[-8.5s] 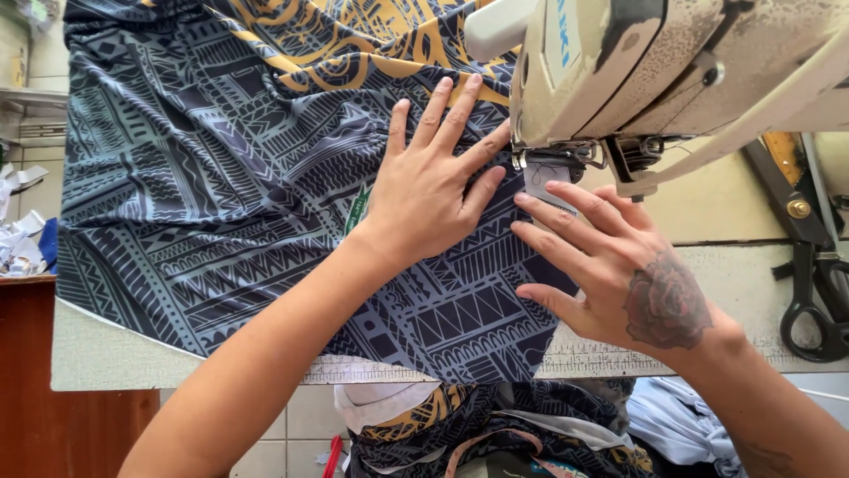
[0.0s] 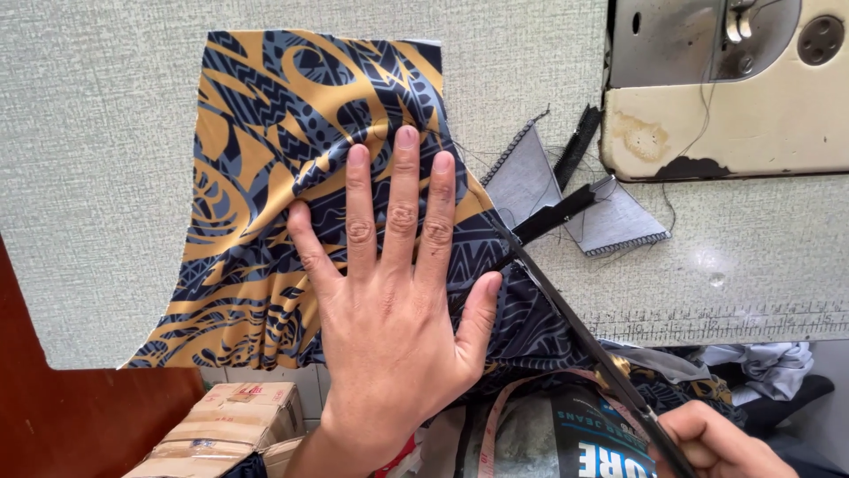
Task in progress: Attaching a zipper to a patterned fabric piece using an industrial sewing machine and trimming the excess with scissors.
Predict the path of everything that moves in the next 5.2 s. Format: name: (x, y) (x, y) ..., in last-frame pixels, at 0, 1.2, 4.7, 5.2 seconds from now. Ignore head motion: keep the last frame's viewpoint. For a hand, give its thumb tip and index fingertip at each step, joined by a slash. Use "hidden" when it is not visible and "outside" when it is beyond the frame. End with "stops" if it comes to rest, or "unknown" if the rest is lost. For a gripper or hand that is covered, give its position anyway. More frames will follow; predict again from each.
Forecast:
navy and gold patterned fabric: (325, 212) (343, 213) (454, 475) (442, 460)
black-handled tailor scissors: (604, 365) (568, 356) hidden hidden
left hand: (501, 273)/(445, 158) (506, 273)/(454, 156) (527, 467)/(526, 401) outside
right hand: (658, 461)/(649, 465) (621, 474)/(612, 456) unknown

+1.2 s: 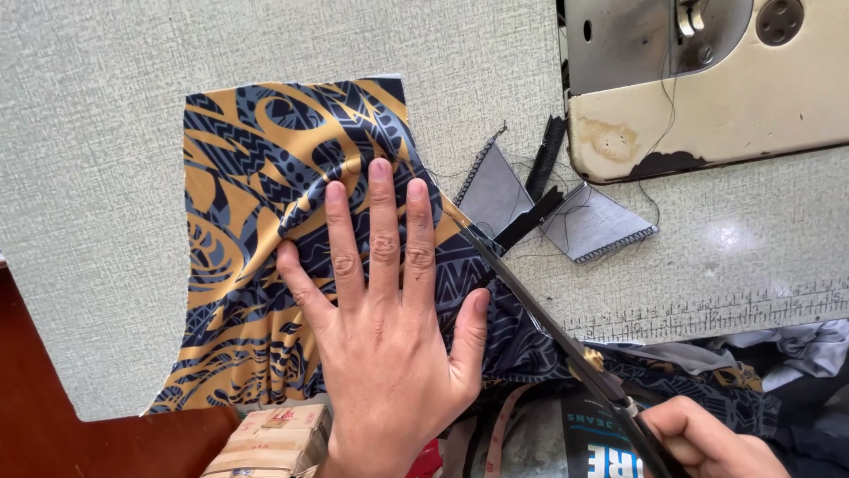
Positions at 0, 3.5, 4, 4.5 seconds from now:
navy and gold patterned fabric: (318, 252) outside (456, 477) (504, 460)
left hand: (486, 290)/(418, 186) outside/(521, 415) outside outside

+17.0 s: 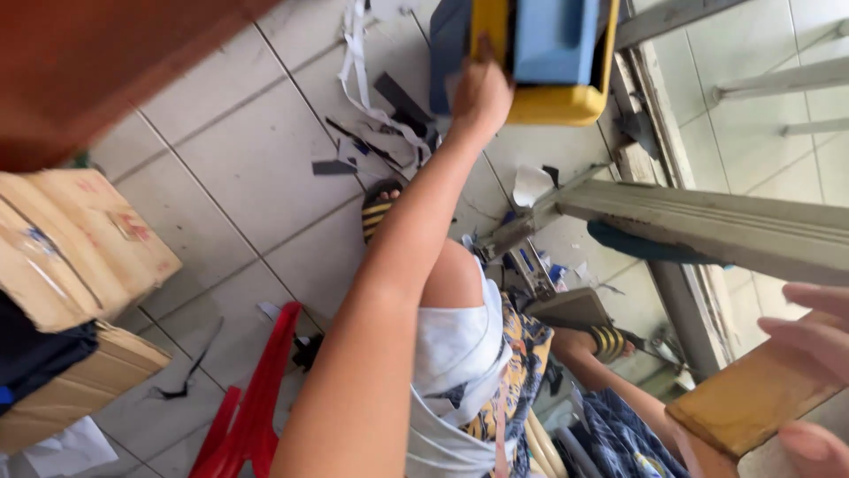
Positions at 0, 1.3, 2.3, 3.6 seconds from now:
navy and gold patterned fabric: (511, 385) (536, 358) (500, 401) (573, 418)
blue and yellow toolbox: (531, 60) (730, 353) (730, 353) hidden
left hand: (508, 77)/(481, 31) (612, 349)/(593, 343) outside/(557, 417) outside
right hand: (704, 339)/(704, 300) outside (802, 301)/(841, 221) outside

